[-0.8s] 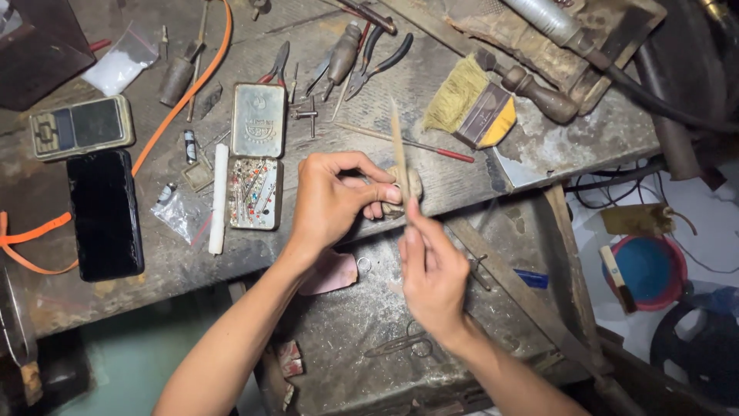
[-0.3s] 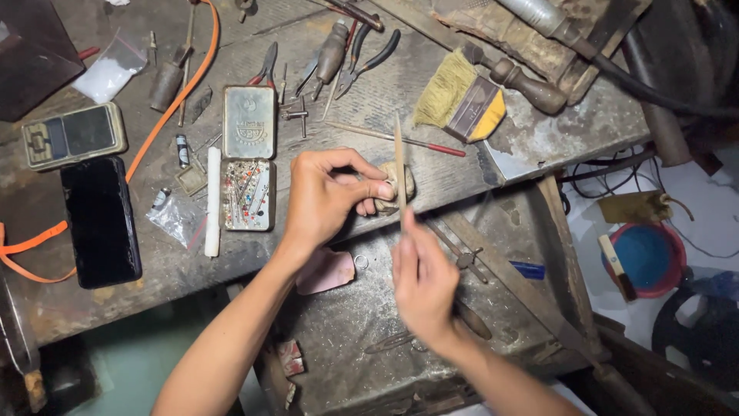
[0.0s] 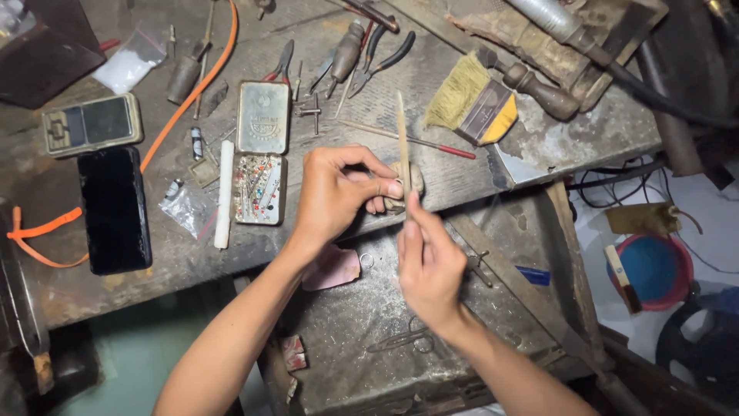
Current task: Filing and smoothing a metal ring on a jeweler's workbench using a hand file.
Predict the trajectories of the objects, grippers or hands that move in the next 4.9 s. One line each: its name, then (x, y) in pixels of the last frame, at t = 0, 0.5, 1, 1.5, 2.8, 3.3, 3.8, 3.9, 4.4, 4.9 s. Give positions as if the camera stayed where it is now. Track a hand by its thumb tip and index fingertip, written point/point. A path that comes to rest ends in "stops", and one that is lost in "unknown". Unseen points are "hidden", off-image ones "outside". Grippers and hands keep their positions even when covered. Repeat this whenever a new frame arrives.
slender metal hand file: (405, 163) (404, 160) (401, 154) (393, 145) (409, 194) (407, 185) (404, 171) (398, 147) (406, 165) (412, 190)
right hand: (411, 232)/(406, 206) (411, 228)/(404, 202) (404, 226)/(404, 199) (406, 223)/(402, 195) (414, 254)/(409, 231) (407, 245)/(409, 219) (412, 240)/(408, 215) (413, 227)/(407, 201) (414, 235)/(407, 211) (416, 251)/(411, 229)

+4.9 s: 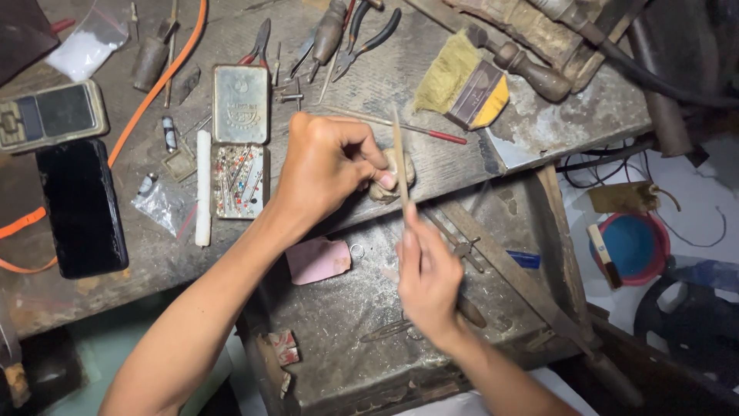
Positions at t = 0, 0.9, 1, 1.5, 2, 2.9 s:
slender metal hand file: (402, 176) (389, 155) (409, 214) (411, 222) (413, 222) (451, 126)
small silver ring: (391, 173) (388, 175) (387, 173) (386, 173) (386, 174) (409, 209)
left hand: (395, 174)/(382, 167) (394, 166)/(379, 172) (394, 165)/(378, 173) (370, 164)/(375, 175) (388, 166)/(375, 174) (406, 209)/(402, 207)
right hand: (407, 238)/(401, 217) (410, 221)/(398, 202) (418, 255)/(408, 236) (415, 265)/(414, 243) (426, 272)/(416, 250) (420, 209)/(413, 194)

